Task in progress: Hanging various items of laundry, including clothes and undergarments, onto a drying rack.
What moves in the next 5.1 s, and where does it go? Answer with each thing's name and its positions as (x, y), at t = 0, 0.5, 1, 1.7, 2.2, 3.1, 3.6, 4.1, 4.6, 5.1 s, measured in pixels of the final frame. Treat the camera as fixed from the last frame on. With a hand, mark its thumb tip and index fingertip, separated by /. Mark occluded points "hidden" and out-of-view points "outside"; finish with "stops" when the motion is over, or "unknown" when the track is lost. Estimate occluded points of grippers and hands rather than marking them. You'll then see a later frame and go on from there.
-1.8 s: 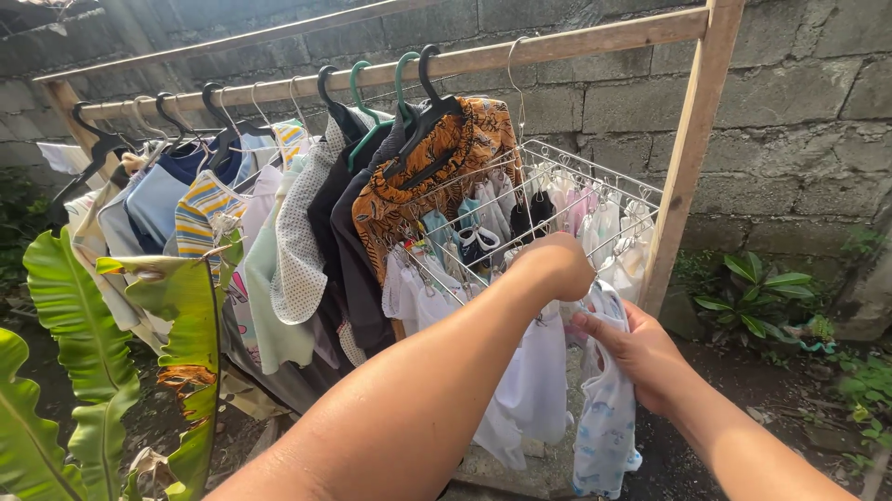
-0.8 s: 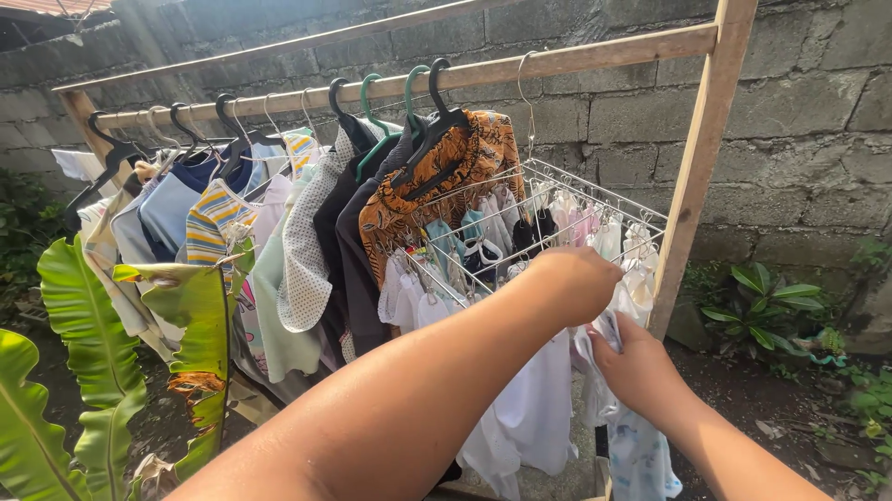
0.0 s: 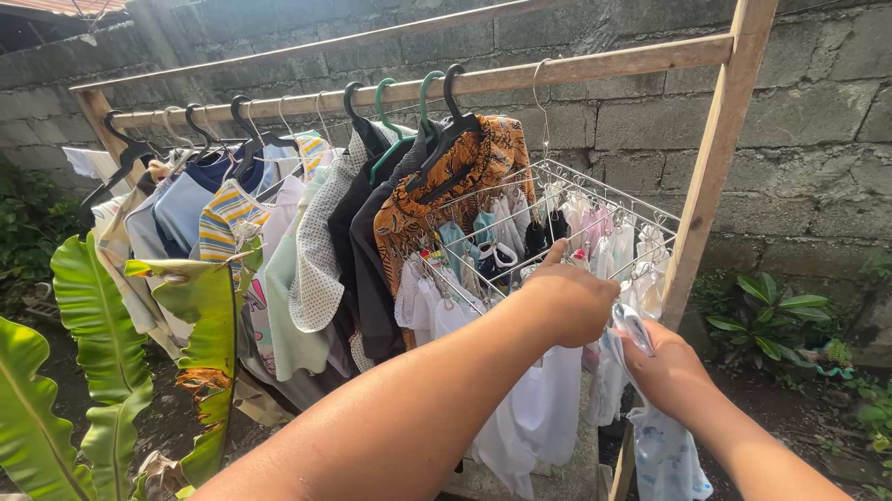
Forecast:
white baby garment with blue print: (659, 429) (668, 424) (674, 422) (672, 440) (652, 380) (662, 383) (780, 345) (784, 392) (767, 355) (737, 375)
left hand: (586, 316)/(602, 297) (593, 304)/(608, 300) (613, 314)/(627, 276) (602, 288)/(604, 294) (719, 359)/(675, 306) (767, 313)/(731, 270) (717, 303)/(718, 287) (675, 327)/(668, 315) (780, 258)/(749, 273) (683, 321)/(659, 300)
right hand: (617, 336)/(614, 325) (621, 342)/(619, 329) (625, 333)/(627, 299) (649, 340)/(644, 327) (722, 255)/(700, 265) (749, 304)/(728, 302) outside outside outside/(876, 279) outside/(882, 302)

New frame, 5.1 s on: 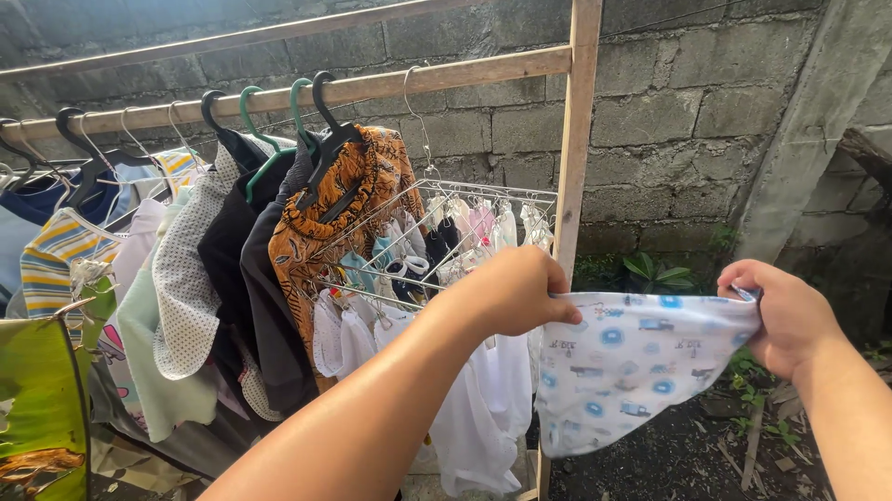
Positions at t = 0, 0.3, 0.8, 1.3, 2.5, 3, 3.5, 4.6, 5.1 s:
white baby garment with blue print: (627, 362) (621, 380) (582, 381) (584, 384) (537, 389) (534, 389) (535, 381) (531, 377) (517, 363)
metal clip hanger: (440, 239) (440, 239) (452, 236) stops
left hand: (576, 321)/(556, 302) (587, 324)/(560, 314) (533, 269)/(545, 261) (508, 284)/(511, 283) (495, 283)/(493, 280) (493, 295)/(489, 298) (495, 288)/(490, 301) (517, 290)/(499, 301) (514, 291)/(493, 298)
right hand: (738, 276)/(730, 280) (626, 309)/(624, 295) (571, 305)/(572, 314) (538, 327)/(549, 321) (509, 321)/(511, 325) (507, 319)/(510, 324) (515, 316)/(520, 315) (547, 309)/(543, 299) (522, 306)/(523, 291)

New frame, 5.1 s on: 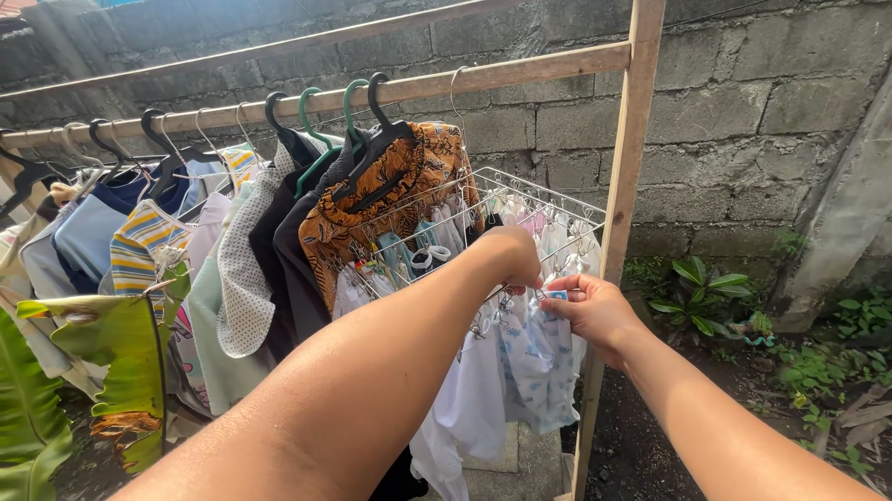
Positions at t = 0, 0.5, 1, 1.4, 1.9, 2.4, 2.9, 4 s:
white baby garment with blue print: (538, 359) (538, 359) (540, 366) (564, 355) (563, 270) stops
metal clip hanger: (482, 228) (485, 226) (482, 226) (484, 238) (460, 246) stops
white mesh baby top: (467, 397) (467, 397) (467, 397) (467, 397) (467, 397) (535, 448) (547, 442) (567, 382)
left hand: (539, 289)/(517, 295) (534, 287)/(523, 297) (543, 294)/(522, 301) (528, 243)/(517, 241) (462, 328)/(480, 321) (480, 396)/(476, 368) (404, 349)/(347, 352) (414, 358)/(419, 339)
right hand: (545, 303)/(547, 289) (552, 297)/(545, 295) (550, 287)/(539, 287) (578, 274)/(575, 270) (502, 363)/(523, 340) (500, 426)/(515, 419) (538, 429)/(546, 415) (556, 382)/(580, 364)

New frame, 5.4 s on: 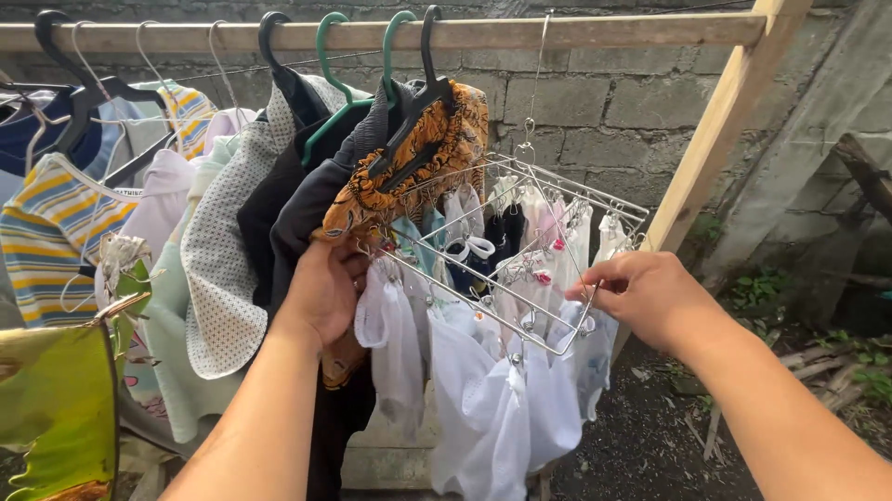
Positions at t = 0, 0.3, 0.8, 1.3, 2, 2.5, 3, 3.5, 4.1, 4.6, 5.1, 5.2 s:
metal clip hanger: (513, 244) (518, 242) (544, 227) (510, 225) (531, 234) (583, 233) (578, 226) (589, 234) (600, 230) stops
white baby garment with faint print: hidden hidden hidden hidden (621, 381) (643, 392) (629, 394) (663, 419) (663, 408) (642, 427) (647, 416) (652, 404)
orange patterned garment on hanger: (407, 174) (416, 162) (412, 164) (440, 136) (462, 142) stops
left hand: (338, 228)/(364, 230) (333, 214)/(344, 211) (340, 251)/(342, 265) (377, 246)/(370, 248) (604, 302)/(573, 314) (635, 297)/(618, 297) (635, 295)/(625, 294) (665, 306)/(669, 306) (679, 464)/(650, 412) (670, 365)/(648, 392) (649, 385)/(611, 372) (651, 373)/(643, 394)
right hand: (579, 295)/(579, 289) (586, 329)/(573, 321) (497, 321)/(489, 315) (422, 276)/(430, 266) (654, 337)/(636, 329) (629, 367)/(654, 322) (615, 345)/(604, 343) (628, 375)/(625, 382) (710, 307)/(689, 309) (682, 409)/(676, 363) (656, 399)/(643, 360) (647, 381)/(627, 373)

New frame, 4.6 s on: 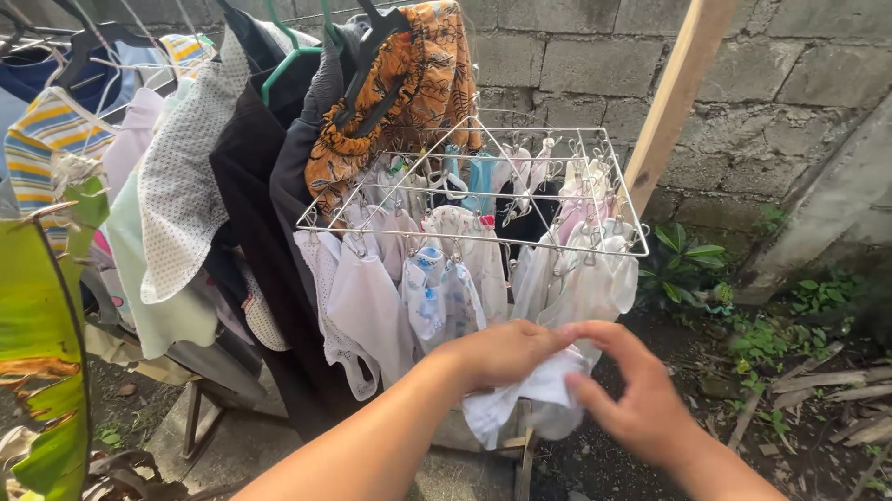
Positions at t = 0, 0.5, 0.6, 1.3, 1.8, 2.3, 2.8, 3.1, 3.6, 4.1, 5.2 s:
white baby garment with faint print: (537, 392) (541, 381) (547, 371) (580, 373) (521, 385) (521, 389) (540, 384) (575, 363) (604, 416) (552, 387) (588, 405)
left hand: (569, 332)/(560, 362) (548, 352)/(528, 339) (541, 336)/(542, 360) (514, 338)/(488, 358) (505, 315)/(491, 329) (380, 343)/(381, 333) (411, 347)/(416, 350) (447, 360)/(452, 326) (524, 330)/(529, 344) (486, 318)/(485, 325) (491, 326)/(512, 330)
right hand: (571, 377)/(575, 331) (543, 363)/(544, 325) (548, 348)/(536, 339) (635, 333)/(636, 335) (661, 346)/(656, 344) (626, 371)/(641, 373) (667, 356)/(686, 343) (699, 332)/(695, 315) (668, 363)/(625, 370) (597, 400)/(578, 401) (688, 351)/(647, 318)

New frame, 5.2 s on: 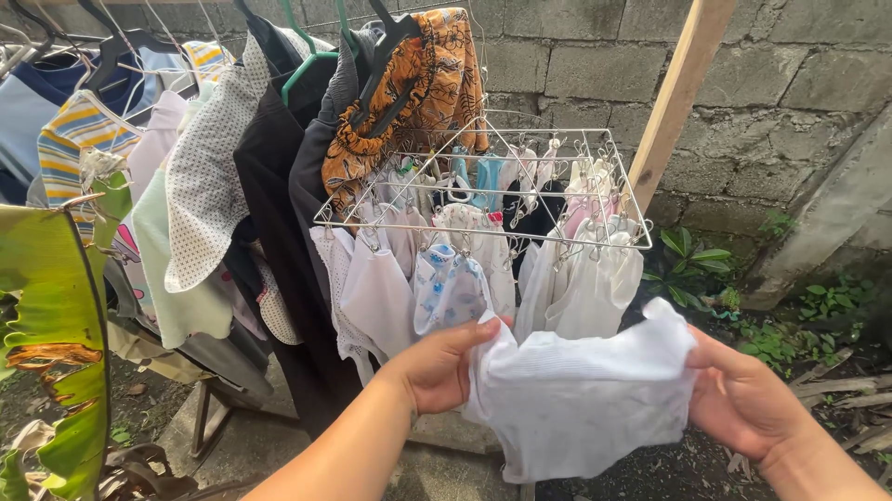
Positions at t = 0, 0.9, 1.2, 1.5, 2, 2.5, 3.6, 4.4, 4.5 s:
white baby garment with faint print: (585, 397) (549, 384) (529, 356) (544, 359) (543, 358) (543, 353) (555, 348) (544, 344) (545, 344)
left hand: (493, 319)/(513, 324) (533, 295)/(534, 288) (514, 265)/(506, 261) (538, 247)/(522, 238) (535, 236)/(525, 240) (547, 251)/(533, 241) (521, 238)/(521, 247) (529, 252)/(522, 254) (540, 254)/(524, 251)
right hand: (683, 346)/(645, 315) (537, 339)/(538, 292) (532, 280)/(525, 283) (536, 277)/(531, 285) (541, 266)/(534, 266) (544, 273)/(542, 280) (543, 286)/(545, 291) (546, 265)/(538, 267) (544, 268)/(534, 269)

